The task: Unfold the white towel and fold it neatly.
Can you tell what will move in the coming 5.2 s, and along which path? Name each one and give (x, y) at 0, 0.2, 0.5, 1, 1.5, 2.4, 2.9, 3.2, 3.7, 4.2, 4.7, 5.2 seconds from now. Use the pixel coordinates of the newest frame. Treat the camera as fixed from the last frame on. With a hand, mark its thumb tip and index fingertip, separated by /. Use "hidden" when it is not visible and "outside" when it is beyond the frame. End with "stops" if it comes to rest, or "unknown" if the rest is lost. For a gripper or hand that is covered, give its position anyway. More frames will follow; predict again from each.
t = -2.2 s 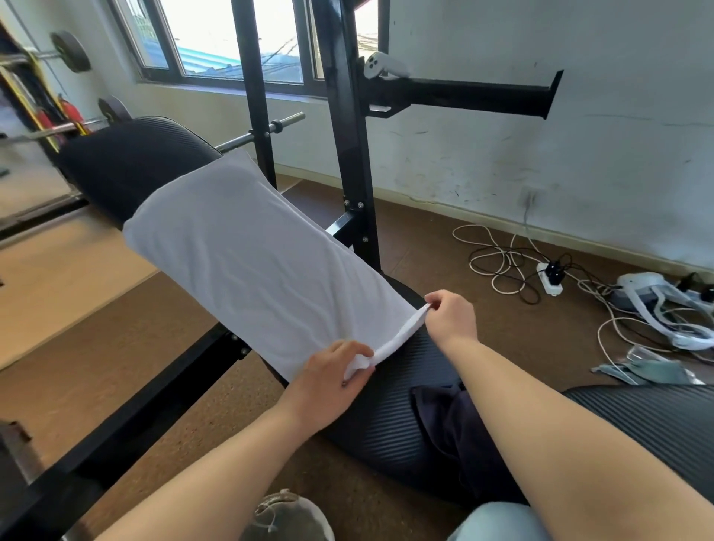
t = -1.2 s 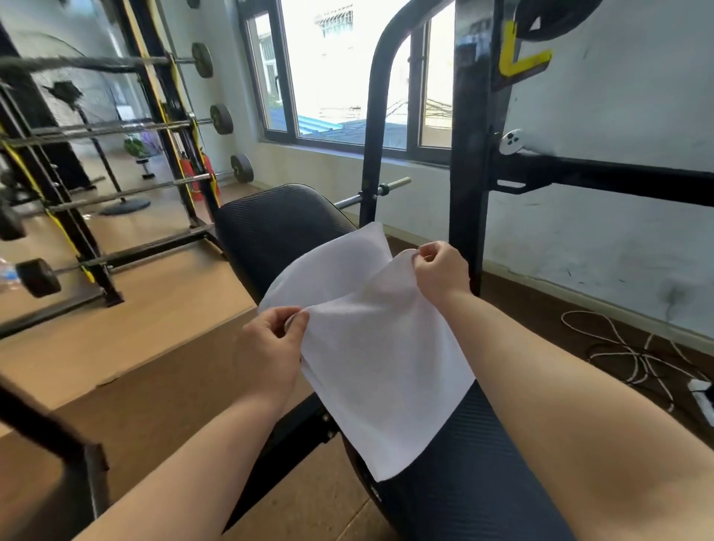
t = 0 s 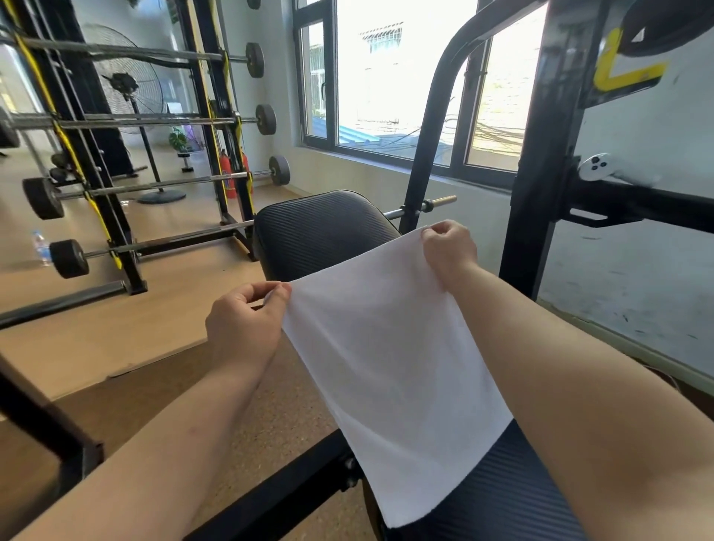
white towel: (396, 368) (395, 370) (396, 365) (401, 360) (432, 396) hidden hidden hidden outside outside outside outside
left hand: (280, 278)/(279, 281) (280, 284)/(278, 282) (281, 281)/(281, 287) (270, 282)/(267, 278) (221, 258)/(216, 252) unknown
right hand: (429, 229)/(423, 230) (420, 236)/(416, 237) (421, 226)/(422, 242) (473, 214)/(468, 210) (607, 249)/(595, 231) unknown

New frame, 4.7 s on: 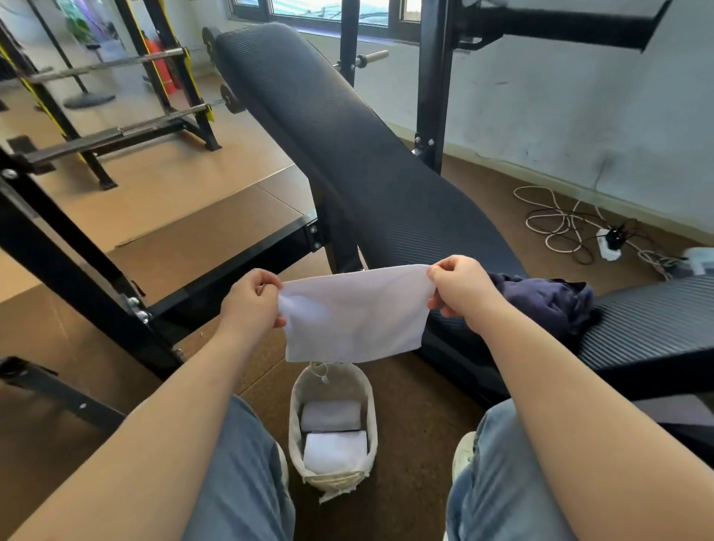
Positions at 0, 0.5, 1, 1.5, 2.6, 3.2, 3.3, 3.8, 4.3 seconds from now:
white towel: (355, 316) (356, 351) (354, 343) (348, 344) (348, 333) (350, 343) (348, 347) (341, 346) (342, 338)
left hand: (267, 285)/(282, 285) (302, 301)/(308, 293) (345, 308)/(356, 292) (343, 294)/(346, 286) (304, 289)/(303, 288) (305, 315)/(309, 309) (302, 311)/(304, 307) (304, 307)/(319, 312) (320, 307)/(321, 299)
right hand: (436, 268)/(430, 272) (413, 287)/(402, 283) (356, 284)/(355, 284) (347, 287)/(346, 282) (355, 292)/(348, 286) (362, 297)/(357, 290) (369, 302)/(363, 296) (375, 298)/(372, 292) (371, 316)/(367, 301)

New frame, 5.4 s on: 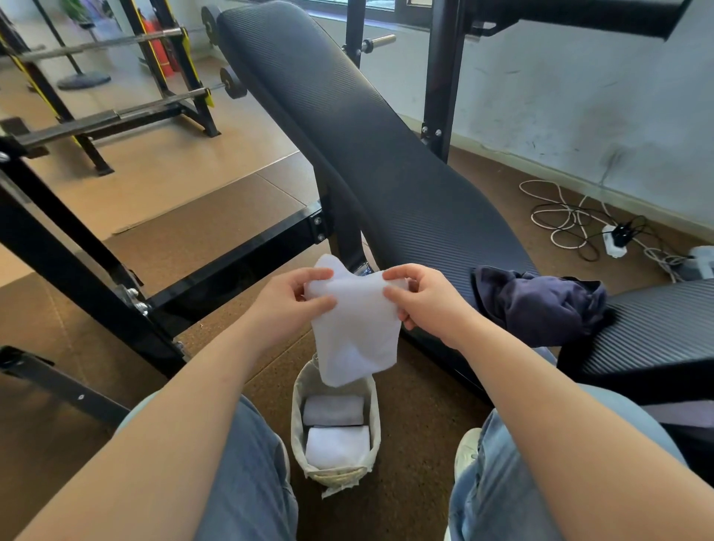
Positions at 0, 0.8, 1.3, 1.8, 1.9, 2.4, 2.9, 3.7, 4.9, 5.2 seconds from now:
white towel: (356, 323) (362, 314) (363, 332) (362, 325) (353, 330) (363, 324) (358, 309) (355, 302) (359, 294) (366, 316)
left hand: (335, 294)/(335, 270) (313, 279)/(307, 286) (344, 336)/(348, 288) (330, 269)/(330, 273) (331, 270)/(328, 275) (322, 290)/(335, 288) (332, 315)/(336, 276) (329, 292)/(325, 261) (327, 310)/(327, 276) (331, 317)/(336, 284)
right hand: (387, 289)/(383, 275) (390, 292)/(389, 283) (383, 299)/(379, 286) (391, 275)/(394, 253) (379, 301)/(383, 264) (391, 280)/(392, 272) (387, 309)/(381, 265) (383, 297)/(383, 268) (394, 308)/(391, 277) (373, 285)/(380, 293)

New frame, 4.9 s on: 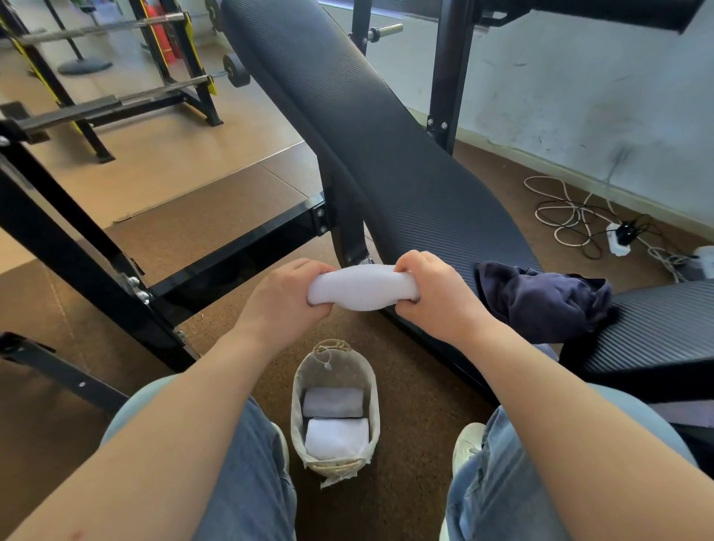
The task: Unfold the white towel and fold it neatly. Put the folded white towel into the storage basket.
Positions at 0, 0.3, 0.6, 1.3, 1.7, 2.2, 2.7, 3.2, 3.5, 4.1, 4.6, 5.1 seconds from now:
white towel: (363, 287) (369, 309) (384, 335) (374, 307) (375, 338) (335, 309) (334, 342) (333, 363) (330, 360) (333, 373) stops
left hand: (330, 302)/(330, 268) (334, 309)/(340, 276) (339, 323)/(360, 286) (370, 299)/(349, 275) (377, 310)/(360, 300) (321, 292)/(315, 300) (311, 331)/(301, 333) (314, 358)/(311, 360) (311, 352)/(301, 345) (315, 376)/(320, 358) (313, 386)/(321, 371) (319, 391)/(324, 372)
right hand: (397, 302)/(395, 270) (377, 278)/(384, 286) (374, 310)/(378, 310) (369, 302)/(374, 277) (367, 328)/(354, 301) (357, 322)/(358, 302) (352, 338)/(363, 323) (348, 358)/(354, 345) (347, 359)/(353, 344) (348, 373)/(344, 363) (344, 375)/(345, 363) (344, 390)/(338, 365)

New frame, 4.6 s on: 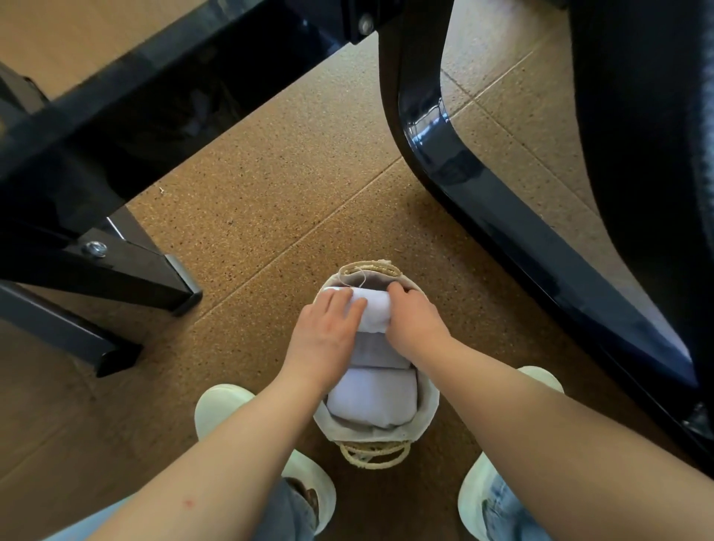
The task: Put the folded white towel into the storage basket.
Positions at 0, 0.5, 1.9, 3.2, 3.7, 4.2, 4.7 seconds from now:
left hand: (340, 335)/(351, 309) (349, 338)/(355, 307) (358, 343)/(354, 317) (376, 336)/(363, 287) (380, 338)/(361, 289) (376, 339)/(357, 292) (355, 341)/(361, 300)
right hand: (388, 318)/(389, 296) (387, 341)/(378, 300) (381, 353)/(381, 319) (378, 341)/(375, 286) (376, 338)/(376, 290) (377, 341)/(380, 292) (422, 360)/(390, 306)

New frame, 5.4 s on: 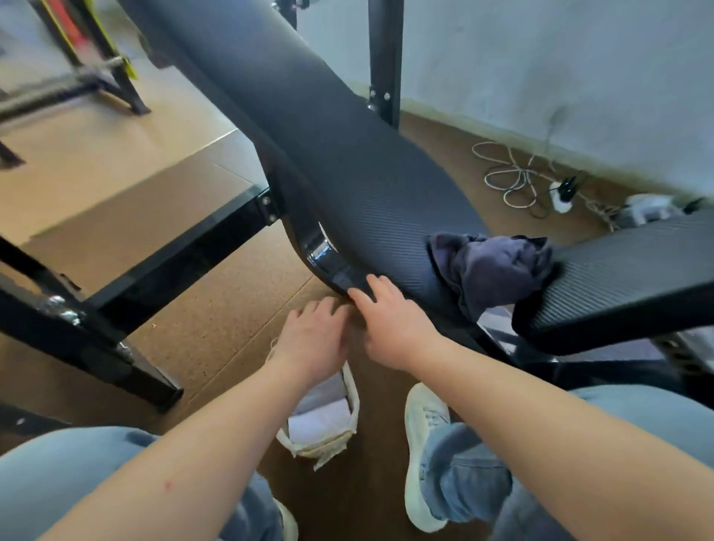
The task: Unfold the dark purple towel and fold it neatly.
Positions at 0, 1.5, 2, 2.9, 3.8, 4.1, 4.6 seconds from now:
dark purple towel: (491, 269) (475, 265) (455, 236) (438, 263) (464, 258) (462, 266) (448, 249)
left hand: (346, 335)/(349, 302) (480, 235)/(470, 243) (449, 208)/(440, 185) (443, 202)/(451, 202) (489, 259)/(482, 250) (465, 265)/(464, 268) (463, 250)/(449, 203)
right hand: (364, 329)/(353, 280) (489, 264)/(503, 235) (497, 213)/(514, 212) (464, 275)/(466, 260) (510, 204)/(485, 200) (536, 188)/(517, 198) (461, 234)/(469, 205)

